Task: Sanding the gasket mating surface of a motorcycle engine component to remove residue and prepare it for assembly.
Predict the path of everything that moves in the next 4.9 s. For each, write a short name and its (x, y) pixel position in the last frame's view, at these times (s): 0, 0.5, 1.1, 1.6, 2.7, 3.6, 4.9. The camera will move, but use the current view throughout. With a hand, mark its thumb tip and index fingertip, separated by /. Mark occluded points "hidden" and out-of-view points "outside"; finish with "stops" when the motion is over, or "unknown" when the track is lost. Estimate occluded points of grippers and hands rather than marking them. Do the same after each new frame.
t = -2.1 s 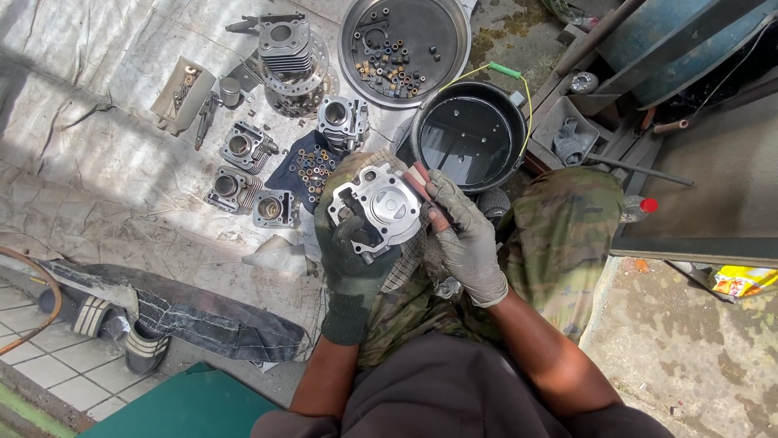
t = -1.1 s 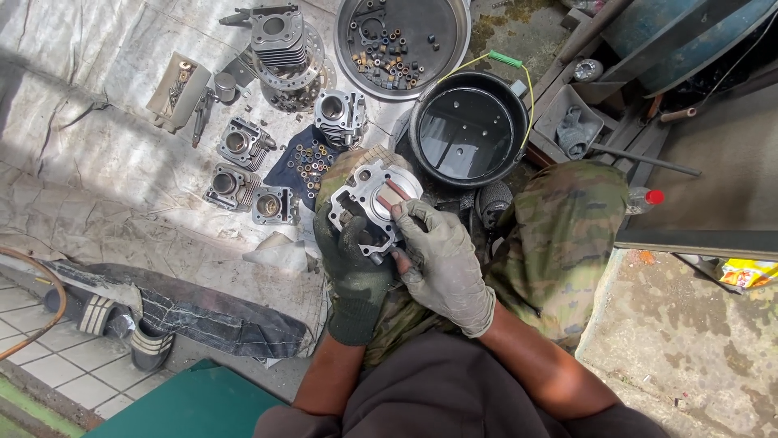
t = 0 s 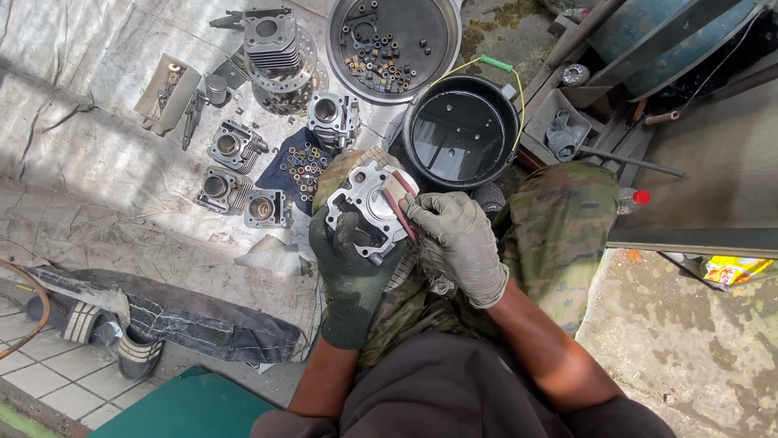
reddish sanding block: (402, 204) (363, 188) (369, 198) (364, 185) (366, 187) (380, 207) (366, 194)
left hand: (399, 226)/(351, 214) (394, 225)/(352, 219) (396, 217)/(351, 209) (388, 214)/(344, 207) (391, 216)/(350, 205) stops
right hand: (420, 220)/(405, 203) (370, 239)/(362, 187) (375, 234)/(368, 190) (368, 242)/(362, 182) (369, 238)/(364, 185) (382, 251)/(371, 202) (367, 239)/(358, 186)

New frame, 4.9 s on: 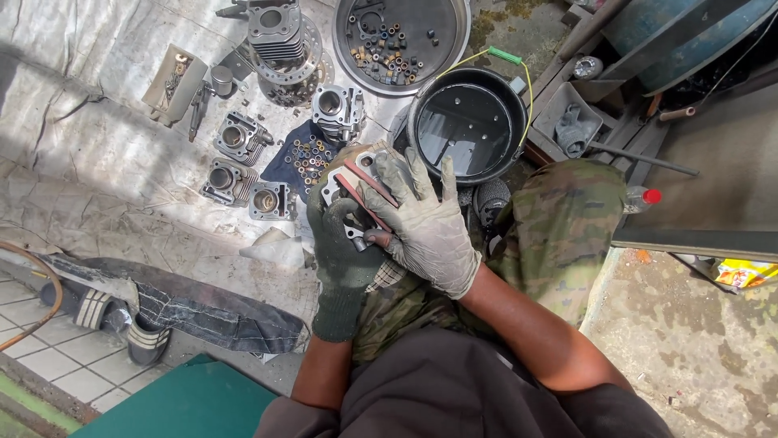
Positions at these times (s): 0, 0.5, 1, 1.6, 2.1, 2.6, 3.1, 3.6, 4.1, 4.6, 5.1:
reddish sanding block: (363, 192) (429, 183) (375, 167) (387, 178) (368, 190) (386, 196) (391, 170) (390, 210) (397, 203) (384, 205) (392, 206)
left hand: (394, 218)/(352, 204) (392, 223)/(343, 209) (381, 235)/(345, 215) (379, 227)/(362, 217) (379, 214)/(361, 208) (383, 215)/(352, 210) (375, 233)/(353, 216) (381, 219)/(359, 207) (389, 220)/(356, 214) (388, 223)/(355, 212) (383, 227)/(354, 210)
right hand: (364, 238)/(355, 184) (433, 205)/(430, 185) (371, 228)/(378, 173) (373, 233)/(388, 176) (362, 247)/(370, 191) (374, 248)/(386, 188) (363, 216)/(387, 161) (368, 256)/(387, 197) (403, 237)/(393, 208) (383, 255)/(380, 212) (376, 247)/(387, 206)

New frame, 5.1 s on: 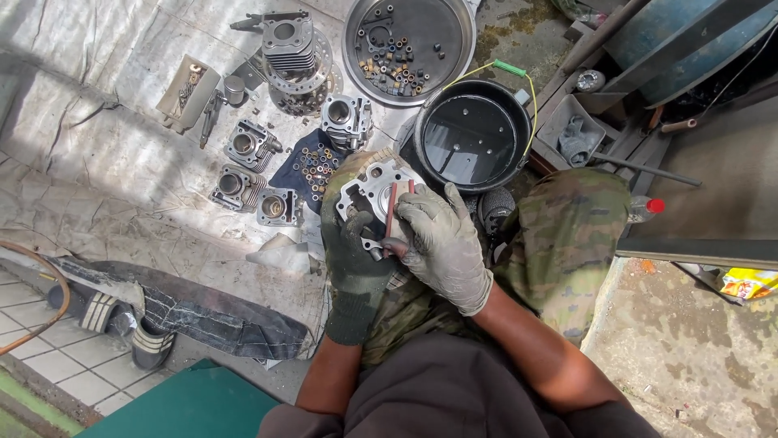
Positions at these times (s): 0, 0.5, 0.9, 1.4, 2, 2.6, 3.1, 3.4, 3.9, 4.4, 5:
silver engine cylinder block with piston: (379, 208) (369, 209) (350, 202) (345, 200) (358, 203) (372, 198) (363, 199) (365, 192) stops
reddish sanding block: (399, 209) (413, 202) (390, 198) (384, 201) (390, 217) (403, 202) (396, 220) (392, 183) (402, 214) (396, 189) (391, 194)
left hand: (390, 229)/(363, 212) (396, 212)/(355, 214) (355, 213)/(298, 165) (401, 223)/(326, 180) (386, 210)/(337, 177) (377, 201)/(357, 169) (367, 183)/(351, 167) (384, 200)/(364, 165) (407, 227)/(357, 162) (404, 220)/(359, 161) (391, 209)/(352, 153)
right hand: (383, 249)/(395, 210) (397, 245)/(408, 204) (392, 236)/(386, 196) (384, 244)/(378, 201) (370, 268)/(380, 210) (385, 254)/(392, 199) (386, 271)/(385, 212) (381, 239)/(386, 187) (383, 262)/(392, 201) (379, 237)/(385, 181) (376, 248)/(381, 191)

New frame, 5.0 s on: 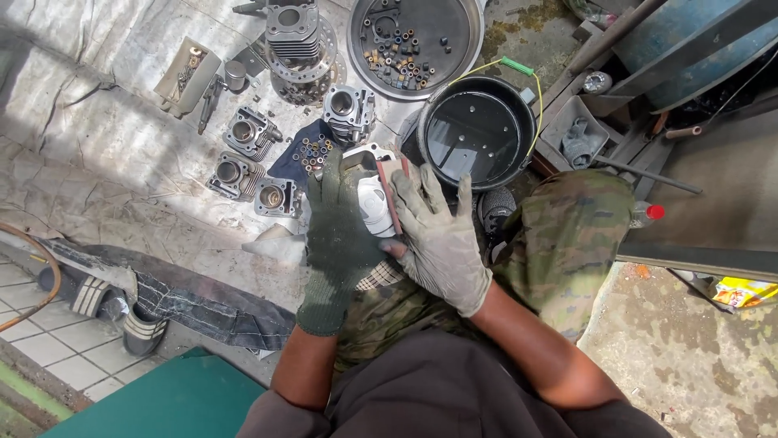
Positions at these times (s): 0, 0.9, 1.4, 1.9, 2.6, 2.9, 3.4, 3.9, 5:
reddish sanding block: (394, 191) (407, 212) (398, 192) (388, 166) (405, 196) (402, 202) (398, 198) (404, 176) (395, 182)
left hand: (395, 208)/(357, 148) (380, 188)/(341, 150) (373, 183)/(336, 152) (393, 197)/(363, 151) (394, 185)/(347, 150) (390, 186)/(345, 152) (385, 185)/(343, 152) (390, 188)/(354, 155) (373, 182)/(349, 146)
right hand: (377, 246)/(384, 188) (389, 253)/(398, 197) (376, 233)/(384, 178) (371, 215)/(379, 157) (392, 232)/(390, 186) (400, 233)/(391, 190) (394, 230)/(389, 187) (384, 218)/(402, 166) (383, 228)/(390, 181)

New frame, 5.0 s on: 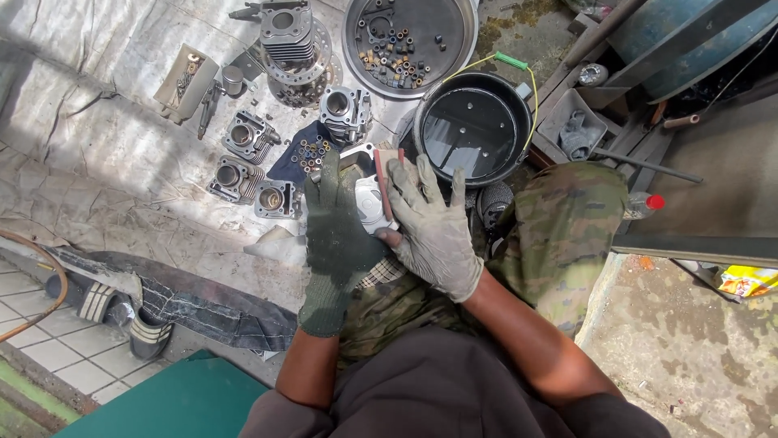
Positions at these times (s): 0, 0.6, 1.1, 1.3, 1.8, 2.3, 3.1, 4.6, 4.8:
reddish sanding block: (389, 183) (392, 188) (400, 207) (388, 164) (405, 189) (403, 164) (383, 167) (380, 213) (386, 214)
left hand: (366, 183)/(342, 148) (390, 183)/(338, 151) (403, 207)/(337, 166) (403, 212)/(342, 155) (373, 204)/(348, 162) (401, 213)/(365, 165) (400, 207)/(349, 157) (363, 198)/(324, 178) (364, 185)/(348, 162)
right hand: (379, 228)/(384, 182) (388, 229)/(387, 191) (407, 244)/(409, 206) (380, 222)/(394, 167) (387, 237)/(403, 183) (385, 216)/(404, 162) (379, 228)/(387, 170) (378, 255)/(371, 230) (387, 257)/(379, 231)

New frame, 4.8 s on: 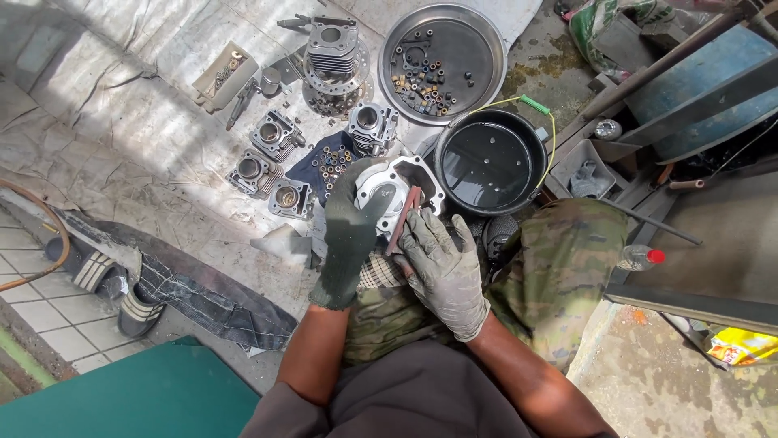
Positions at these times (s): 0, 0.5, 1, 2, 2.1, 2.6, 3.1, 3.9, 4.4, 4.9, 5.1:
reddish sanding block: (405, 217) (423, 203) (418, 206) (410, 196) (412, 199) (410, 200) (419, 201) (411, 192) (408, 195) (388, 159) (402, 186)
left hand: (391, 185)/(379, 161) (388, 186)/(377, 158) (407, 229)/(378, 169) (418, 208)/(379, 141) (407, 203)/(378, 148) (412, 226)/(379, 155) (419, 218)/(389, 149) (414, 218)/(399, 159) (405, 219)/(382, 158) (407, 206)/(384, 151) (400, 194)/(383, 145)
right hand: (399, 258)/(396, 232) (431, 230)/(430, 213) (417, 225)/(414, 214) (393, 241)/(406, 203) (407, 229)/(414, 212) (407, 235)/(408, 212) (418, 217)/(419, 206) (397, 234)/(407, 200) (413, 235)/(408, 206) (382, 220)/(396, 167) (389, 243)/(402, 191)

